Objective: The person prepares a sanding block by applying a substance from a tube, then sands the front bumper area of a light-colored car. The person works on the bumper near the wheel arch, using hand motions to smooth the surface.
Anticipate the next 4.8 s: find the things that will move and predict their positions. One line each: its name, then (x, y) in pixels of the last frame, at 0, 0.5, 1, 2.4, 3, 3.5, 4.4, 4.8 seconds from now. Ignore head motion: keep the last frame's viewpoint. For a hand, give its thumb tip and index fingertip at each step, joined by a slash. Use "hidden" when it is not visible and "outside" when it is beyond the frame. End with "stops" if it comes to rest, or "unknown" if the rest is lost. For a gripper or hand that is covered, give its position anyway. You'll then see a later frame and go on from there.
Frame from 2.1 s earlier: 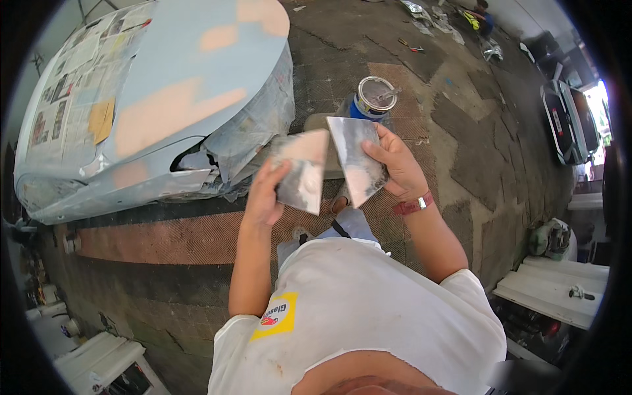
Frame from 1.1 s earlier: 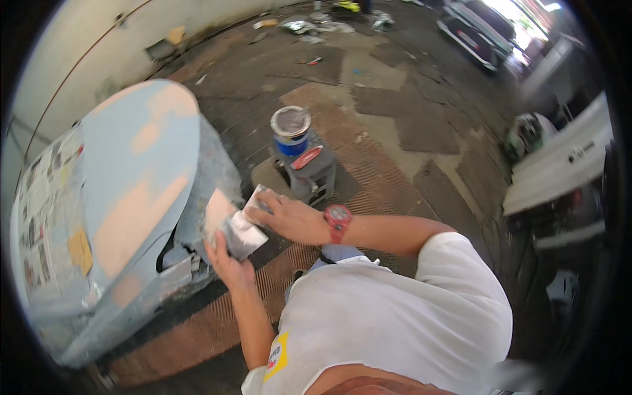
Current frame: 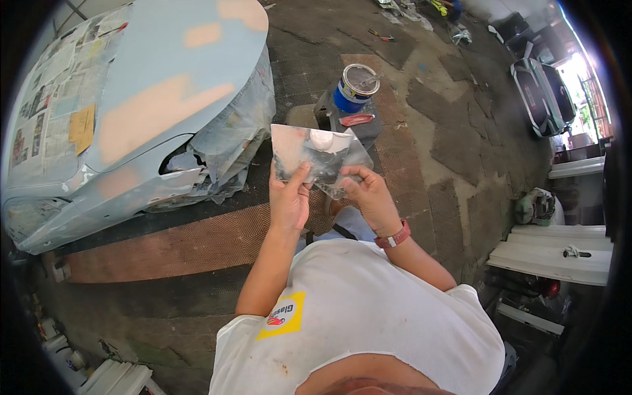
metal putty spreader with a blob of filler: (309, 154) (340, 177) (416, 204) (438, 215) (451, 219) (454, 225) (439, 217) (455, 224)
metal putty spreader: (351, 168) (379, 164) (442, 201) (458, 233) (475, 232) (490, 220) (466, 238) (482, 216)
left hand: (305, 164)/(294, 145) (243, 153)/(233, 148) (372, 180)/(367, 172) (439, 217)/(432, 203) (446, 219)/(439, 207) (457, 222)/(447, 204) (441, 217)/(430, 202) (456, 222)/(449, 206)
right hand: (345, 181)/(341, 176) (365, 194)/(370, 201) (428, 222)/(426, 229) (457, 248)/(451, 242) (470, 238)/(478, 220) (483, 235)/(486, 223) (468, 248)/(467, 223) (478, 231)/(478, 218)

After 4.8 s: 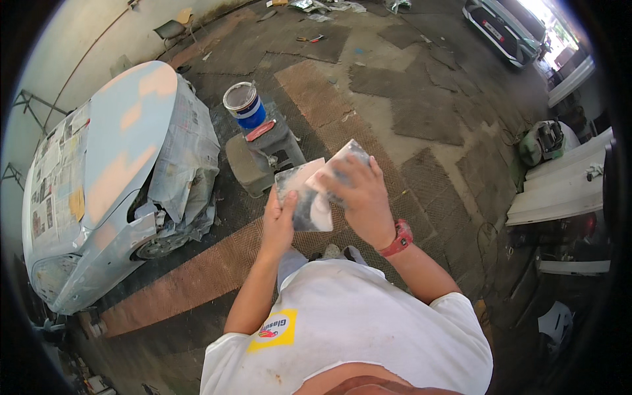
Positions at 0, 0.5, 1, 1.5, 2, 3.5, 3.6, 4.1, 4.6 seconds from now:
metal putty spreader with a blob of filler: (305, 196) (252, 172) (218, 195) (196, 182) (187, 180) (169, 197) (169, 193) (169, 187) (169, 184)
metal putty spreader: (339, 171) (274, 189) (269, 169) (210, 164) (198, 167) (177, 182) (177, 177) (154, 176) (153, 171)
red hardener tube: (260, 130) (260, 130) (260, 130) (260, 130) (259, 141) (190, 167) (185, 167) (178, 165) (177, 166)
left hand: (293, 192)/(292, 177) (241, 173)/(247, 163) (205, 195)/(216, 189) (185, 181)/(193, 178) (175, 177)/(183, 177) (158, 198)/(166, 193) (159, 193)/(166, 188) (159, 185)/(167, 178) (160, 182)/(168, 175)
right hand: (348, 192)/(324, 176) (294, 211)/(267, 196) (271, 174)/(277, 169) (251, 148)/(252, 155) (273, 141)/(271, 134) (193, 169)/(194, 171) (187, 167)/(187, 169) (179, 168)/(181, 172) (178, 169)/(182, 168)

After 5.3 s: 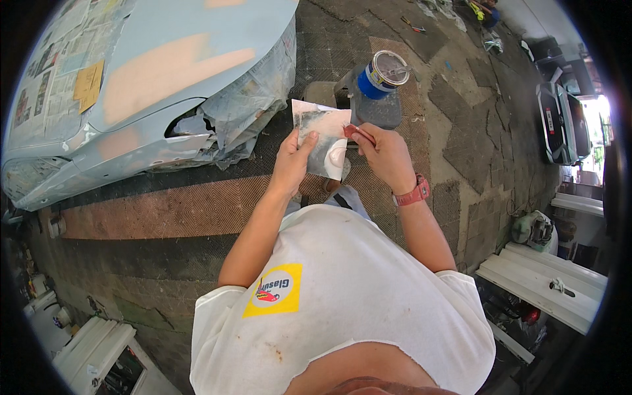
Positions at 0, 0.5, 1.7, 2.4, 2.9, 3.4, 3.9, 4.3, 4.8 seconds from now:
metal putty spreader with a blob of filler: (324, 142) (330, 138) (333, 116) (368, 100) (365, 107) (306, 154) (309, 206) (363, 297) (320, 310)
metal putty spreader: (300, 107) (308, 103) (346, 108) (379, 93) (406, 81) (335, 206) (359, 231) (408, 294) (350, 323)
red hardener tube: (357, 133) (362, 130) (389, 133) (389, 110) stops
left hand: (315, 132)/(320, 125) (322, 128)/(328, 123) (328, 105)/(322, 109) (363, 91)/(359, 92) (354, 97)/(345, 86) (291, 151)/(294, 135) (295, 208)/(291, 185) (359, 293)/(367, 276) (319, 319)/(310, 300)
right hand: (358, 136)/(358, 137) (365, 133)/(365, 131) (401, 126)/(396, 125) (389, 97)/(371, 93) (417, 102)/(401, 78) (342, 212)/(321, 196) (370, 236)/(365, 205) (417, 294)/(416, 273) (357, 327)/(338, 330)

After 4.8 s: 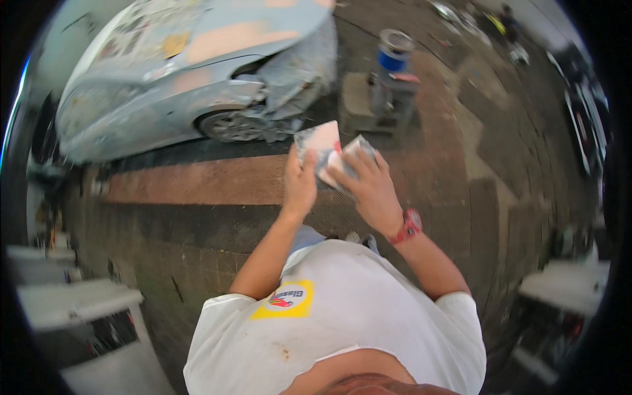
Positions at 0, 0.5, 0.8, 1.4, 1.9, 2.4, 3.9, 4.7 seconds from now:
metal putty spreader with a blob of filler: (319, 150) (186, 200) (145, 206) (121, 179) (128, 141) (119, 124) (151, 138) (142, 134)
metal putty spreader: (349, 166) (205, 182) (155, 200) (133, 169) (141, 124) (130, 133) (155, 135) (148, 150)
left hand: (315, 154)/(311, 139) (177, 202)/(180, 192) (137, 211)/(138, 203) (117, 182)/(119, 180) (121, 143)/(125, 140) (113, 126)/(118, 123) (143, 134)/(150, 125) (134, 132)/(140, 124)
right hand: (360, 185)/(334, 169) (220, 195)/(195, 181) (157, 203)/(150, 187) (142, 174)/(130, 178) (148, 126)/(138, 124) (126, 133)/(132, 129) (155, 153)/(147, 138) (149, 165)/(140, 155)

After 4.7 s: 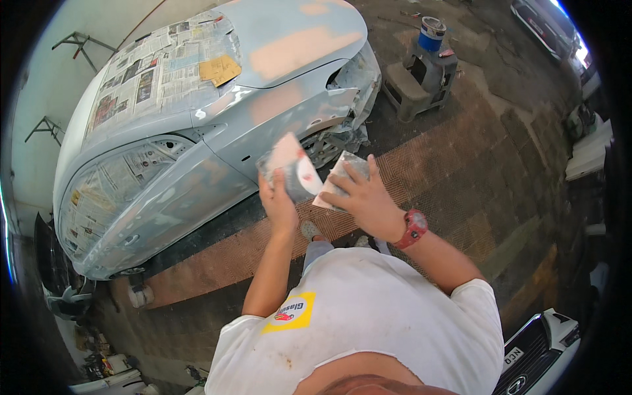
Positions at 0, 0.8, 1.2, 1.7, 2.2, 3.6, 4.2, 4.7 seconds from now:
metal putty spreader with a blob of filler: (291, 169) (311, 158) (331, 193) (306, 164) (322, 173) (319, 174) (316, 163) (316, 174)
metal putty spreader: (341, 181) (351, 182) (378, 183) (351, 180) (362, 152) (347, 175) (348, 168) (352, 164)
left hand: (276, 169)/(272, 157) (293, 158)/(290, 147) (320, 185)/(332, 174) (296, 163)/(290, 150) (309, 168)/(314, 159) (304, 172)/(307, 161) (312, 168)/(309, 155) (301, 170)/(304, 159)
right hand: (353, 203)/(325, 196) (358, 184)/(349, 158) (389, 177)/(378, 160) (347, 203)/(333, 193) (370, 173)/(355, 150) (354, 187)/(339, 160) (362, 190)/(337, 176) (366, 182)/(344, 164)

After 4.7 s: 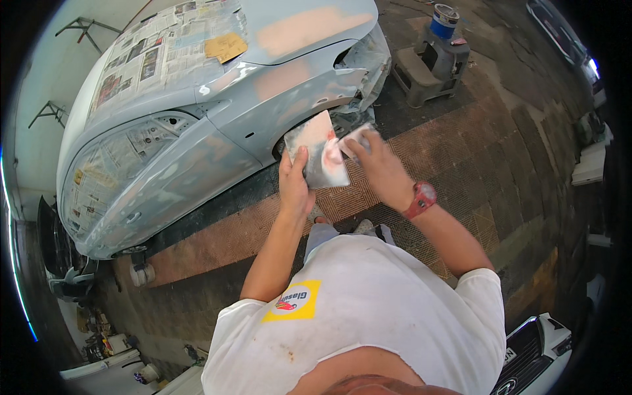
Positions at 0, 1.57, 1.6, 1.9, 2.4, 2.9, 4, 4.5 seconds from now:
metal putty spreader with a blob of filler: (318, 151) (301, 149) (305, 150) (329, 168) (316, 163) (331, 162) (306, 150) (285, 148)
metal putty spreader: (355, 142) (326, 196) (329, 190) (362, 153) (380, 170) (368, 142) (353, 159) (339, 167)
left hand: (302, 146)/(306, 135) (291, 152)/(289, 140) (298, 151)/(296, 140) (316, 159)/(321, 147) (303, 157)/(307, 144) (321, 157)/(319, 141) (292, 147)/(295, 137) (268, 146)/(269, 136)
right hand: (369, 161)/(348, 141) (350, 208)/(326, 201) (349, 206)/(326, 198) (365, 171)/(357, 143) (382, 167)/(380, 149) (374, 171)/(350, 152) (366, 179)/(343, 162) (356, 190)/(325, 182)

